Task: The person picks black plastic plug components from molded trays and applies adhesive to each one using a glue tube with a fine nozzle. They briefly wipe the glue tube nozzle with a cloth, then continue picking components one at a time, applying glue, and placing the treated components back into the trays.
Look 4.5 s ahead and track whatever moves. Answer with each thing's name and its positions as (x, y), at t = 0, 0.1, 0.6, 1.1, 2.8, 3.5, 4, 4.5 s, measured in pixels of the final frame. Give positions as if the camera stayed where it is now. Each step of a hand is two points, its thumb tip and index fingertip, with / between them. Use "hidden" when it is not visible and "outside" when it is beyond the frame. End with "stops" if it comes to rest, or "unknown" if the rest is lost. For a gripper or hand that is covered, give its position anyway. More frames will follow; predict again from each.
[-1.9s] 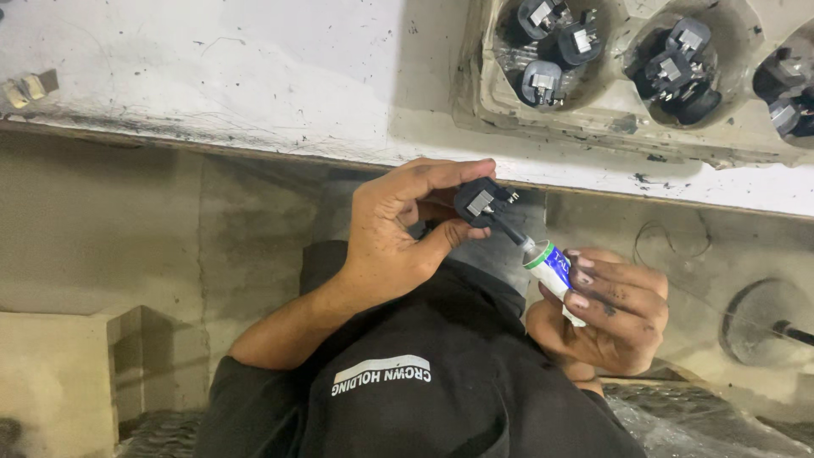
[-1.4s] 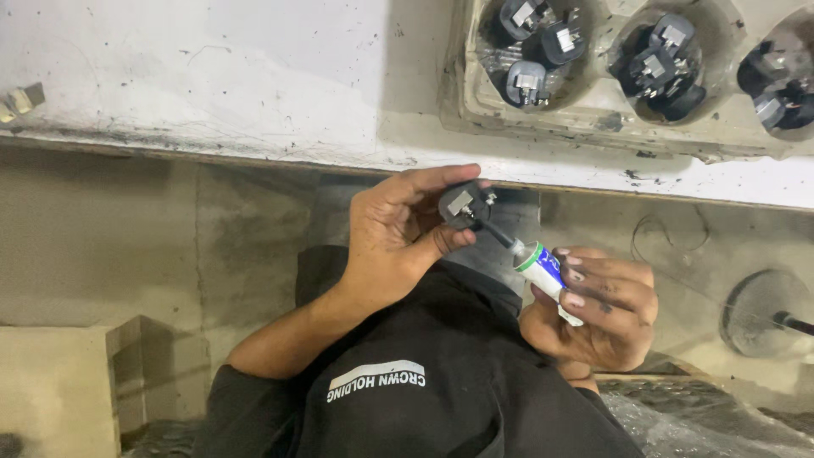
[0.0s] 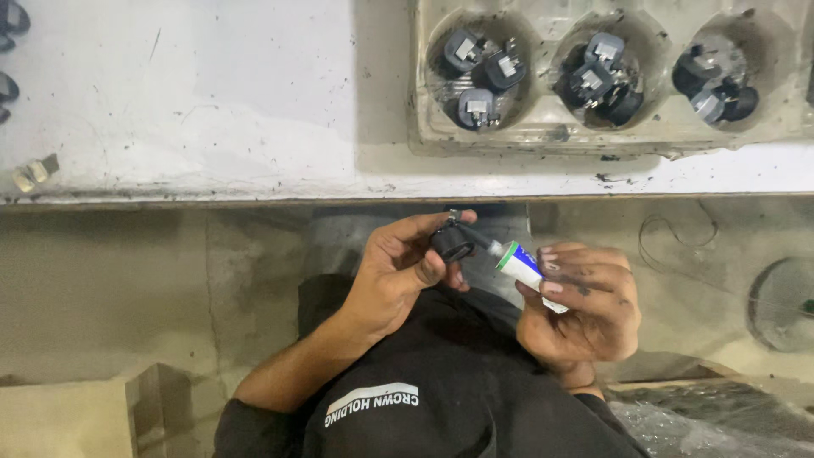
glue tube with fine nozzle: (519, 265) (523, 266) (589, 296) (615, 283) (694, 222) (560, 235) (524, 243) (519, 248)
black plastic plug component: (452, 240) (447, 240) (478, 67) hidden hidden hidden hidden hidden
black plastic plug component: (693, 71) (693, 71) (693, 71) (693, 71) hidden (449, 180) (440, 191) (442, 193)
left hand: (439, 260)/(458, 217) (437, 261)/(453, 215) (468, 103)/(470, 33) outside (749, 55)/outside (474, 200)/(462, 145) (444, 200)/(439, 159) (437, 212)/(442, 158)
right hand: (524, 275)/(560, 288) (530, 283)/(564, 290) (595, 314)/(630, 321) (621, 296)/(657, 307) (704, 232)/(729, 220) (574, 234)/(609, 252) (520, 243)/(561, 270) (509, 264)/(547, 277)

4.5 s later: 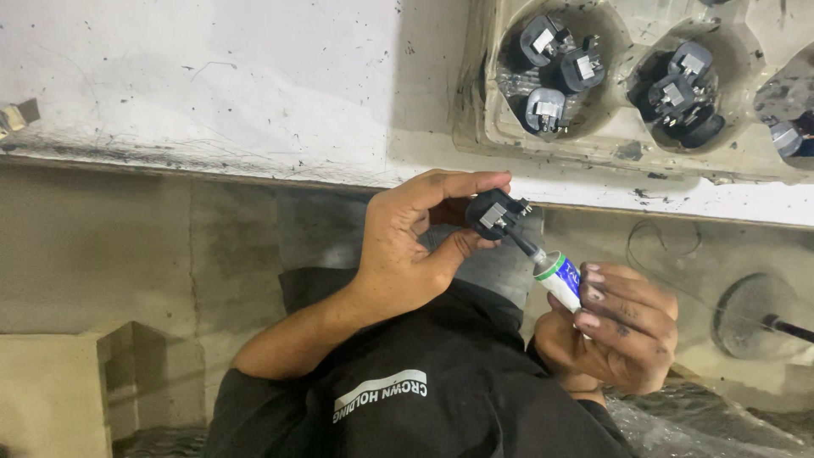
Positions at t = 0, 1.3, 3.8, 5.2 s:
glue tube with fine nozzle: (560, 277) (582, 295) (705, 353) (608, 310)
black plastic plug component: (492, 214) (512, 250) hidden outside
black plastic plug component: (785, 139) (785, 139) hidden (490, 239)
left hand: (481, 232)/(502, 179) (506, 281)/(518, 225) (759, 159)/(753, 128) (505, 257)/(500, 193)
right hand: (545, 292)/(590, 314) (590, 304)/(630, 332) (718, 363)/(736, 390) (606, 322)/(646, 330)

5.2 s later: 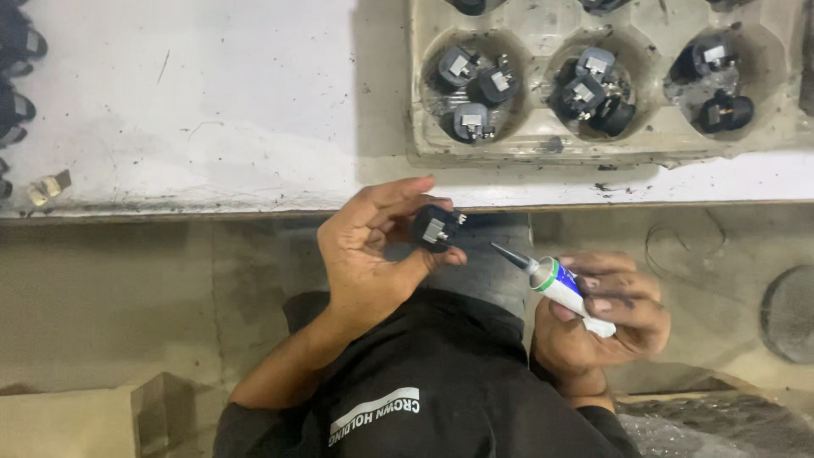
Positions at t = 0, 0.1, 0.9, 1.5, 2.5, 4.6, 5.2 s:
glue tube with fine nozzle: (558, 284) (550, 283) (529, 290) (535, 293) (548, 293) (696, 326) (658, 290)
black plastic plug component: (435, 229) (438, 226) (439, 230) (442, 232) (472, 258) hidden hidden
black plastic plug component: (725, 113) (725, 113) (725, 113) (725, 113) (725, 113) (725, 113) (646, 121)
left hand: (449, 243)/(431, 185) (459, 249)/(443, 192) (448, 248)/(451, 196) (451, 252)/(452, 197) (462, 280)/(480, 236) unknown
right hand: (556, 295)/(597, 299) (546, 284)/(588, 299) (519, 300)/(565, 310) (526, 315)/(567, 320) (526, 305)/(574, 314) (703, 343)/(738, 358) (668, 305)/(693, 317)

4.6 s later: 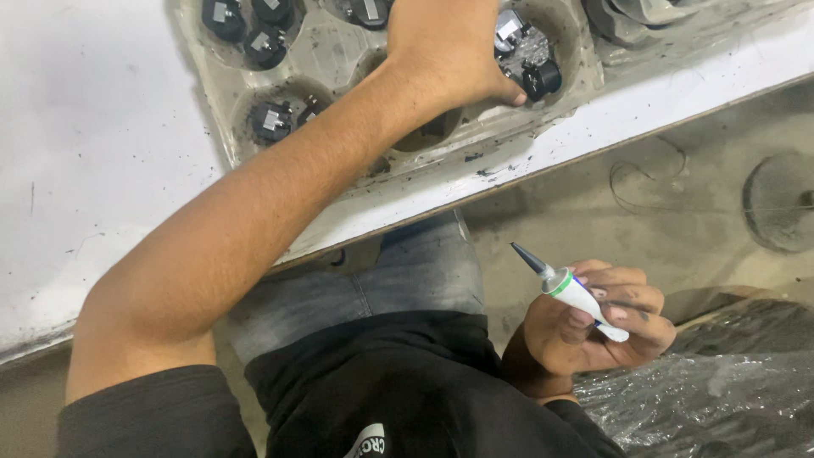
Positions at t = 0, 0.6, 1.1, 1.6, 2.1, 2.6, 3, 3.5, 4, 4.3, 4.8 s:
glue tube with fine nozzle: (571, 291) (528, 266) (494, 265) (393, 230) (357, 239) (351, 270) (353, 272) (368, 276) (330, 267) (356, 271) (376, 283)
black plastic plug component: (542, 79) (452, 112) (362, 145) (250, 235) (222, 232) (222, 252) (231, 258) (235, 257) (256, 264) (267, 272) (279, 277)
right hand: (578, 308)/(617, 312) (538, 280)/(568, 282) (504, 277)/(543, 263) (403, 238)/(424, 226) (353, 247)/(401, 238) (345, 270)/(372, 267) (357, 292)/(376, 283) (371, 299)/(388, 288) (321, 278)/(361, 269) (350, 278)/(395, 278) (376, 323)/(394, 298)

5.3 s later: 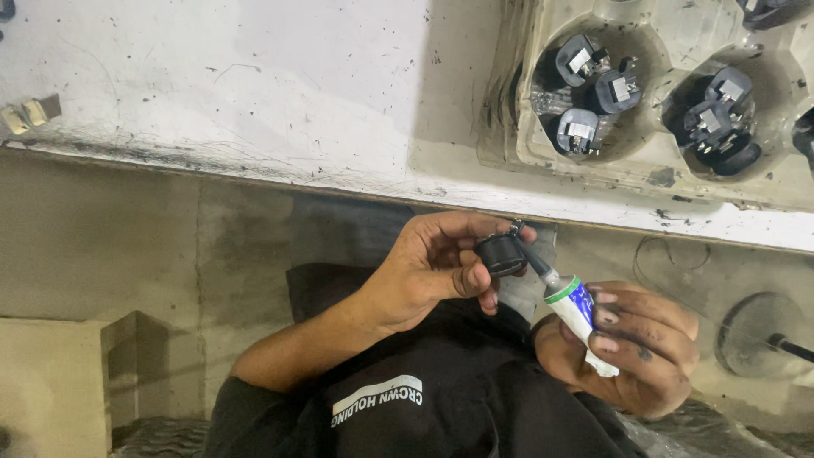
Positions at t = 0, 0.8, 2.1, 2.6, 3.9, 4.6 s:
glue tube with fine nozzle: (572, 305) (718, 385) (749, 361) (741, 354) (618, 335) (619, 350)
black plastic plug component: (501, 253) (607, 208) outside stops
black plastic plug component: (729, 88) (729, 88) (730, 111) (727, 82) (555, 260) (556, 270)
left hand: (483, 271)/(509, 231) (595, 237)/(628, 181) (694, 102)/(726, 96) (676, 105)/(704, 66) (542, 279)/(572, 226) (549, 292)/(573, 234)
right hand: (553, 325)/(602, 337) (726, 408)/(752, 423) (762, 376)/(795, 399) (756, 381)/(775, 375) (599, 343)/(646, 363) (621, 360)/(653, 382)

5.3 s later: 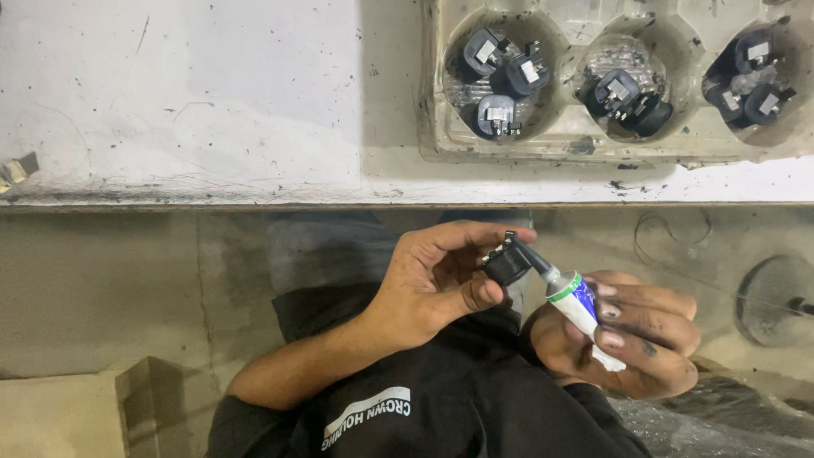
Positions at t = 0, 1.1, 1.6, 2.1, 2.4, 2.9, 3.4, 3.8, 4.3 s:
glue tube with fine nozzle: (575, 302) (634, 336) (647, 319) (647, 311) (638, 306) (649, 320) (590, 308) (587, 300) (589, 301)
black plastic plug component: (506, 261) (508, 175) (582, 112) (642, 60) stops
black plastic plug component: (616, 90) (616, 90) (616, 90) (616, 90) (621, 107) (594, 214) (514, 232) stops
left hand: (499, 294)/(519, 241) (512, 196)/(519, 146) unknown
right hand: (579, 314)/(615, 327) (645, 344)/(685, 361) (661, 334)/(688, 349) (656, 328)/(691, 343) (651, 321)/(683, 345) (662, 333)/(699, 359) (605, 321)/(649, 350) (597, 308)/(646, 345) (597, 305)/(647, 346)

